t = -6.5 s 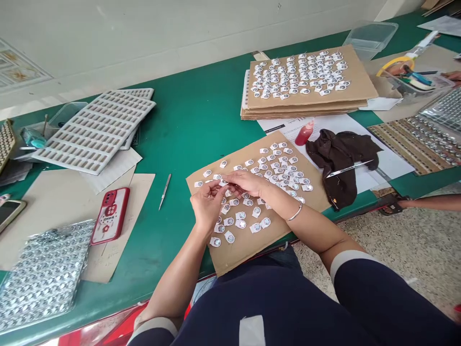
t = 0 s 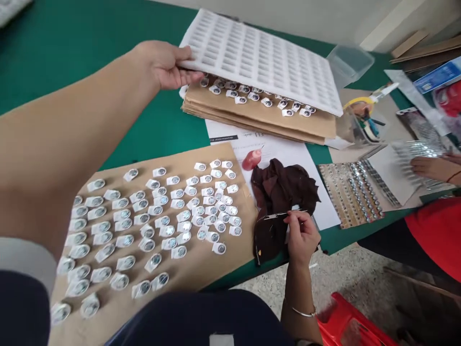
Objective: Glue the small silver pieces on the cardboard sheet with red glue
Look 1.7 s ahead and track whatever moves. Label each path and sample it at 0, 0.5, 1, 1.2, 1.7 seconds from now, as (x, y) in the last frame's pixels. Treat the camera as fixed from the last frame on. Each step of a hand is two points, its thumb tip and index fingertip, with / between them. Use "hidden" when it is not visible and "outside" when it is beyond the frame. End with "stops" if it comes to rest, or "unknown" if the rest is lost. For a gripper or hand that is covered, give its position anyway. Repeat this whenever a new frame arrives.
cardboard sheet with white and silver pieces: (151, 235) (151, 235) (151, 235) (151, 235) (166, 236)
white slotted foam tray: (263, 60) (259, 94) stops
right hand: (293, 216)/(288, 219) (296, 221)/(295, 215) (278, 217)/(271, 208) (288, 221)/(277, 209) (263, 213)/(258, 203)

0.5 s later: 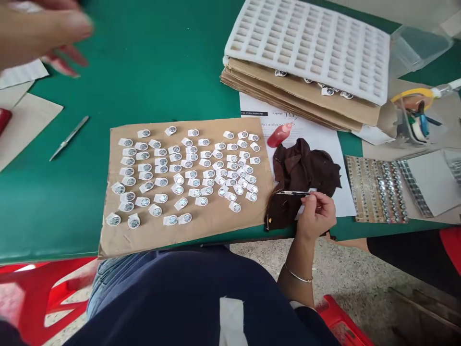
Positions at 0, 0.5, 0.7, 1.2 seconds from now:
right hand: (312, 196)/(312, 192) (294, 192)/(288, 183) (304, 194)/(295, 182) (280, 185)/(276, 176)

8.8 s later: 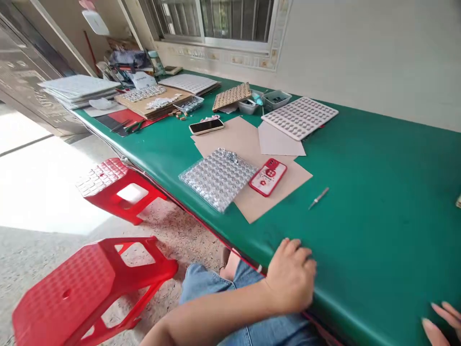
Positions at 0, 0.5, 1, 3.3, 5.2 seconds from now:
white foam grid with cardboard backing: (189, 83) (189, 83) (189, 83) (186, 83) (192, 64)

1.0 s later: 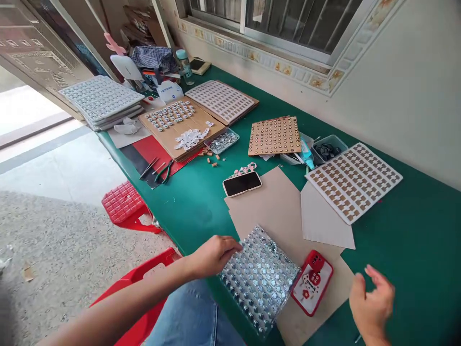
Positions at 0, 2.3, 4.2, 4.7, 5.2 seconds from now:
white foam grid with cardboard backing: (221, 100) (218, 97) (236, 96) (280, 158) (353, 227)
right hand: (359, 275)/(364, 270) (237, 102)/(239, 102) (262, 109)/(265, 115) (324, 186)/(324, 189) (460, 318)/(453, 316)

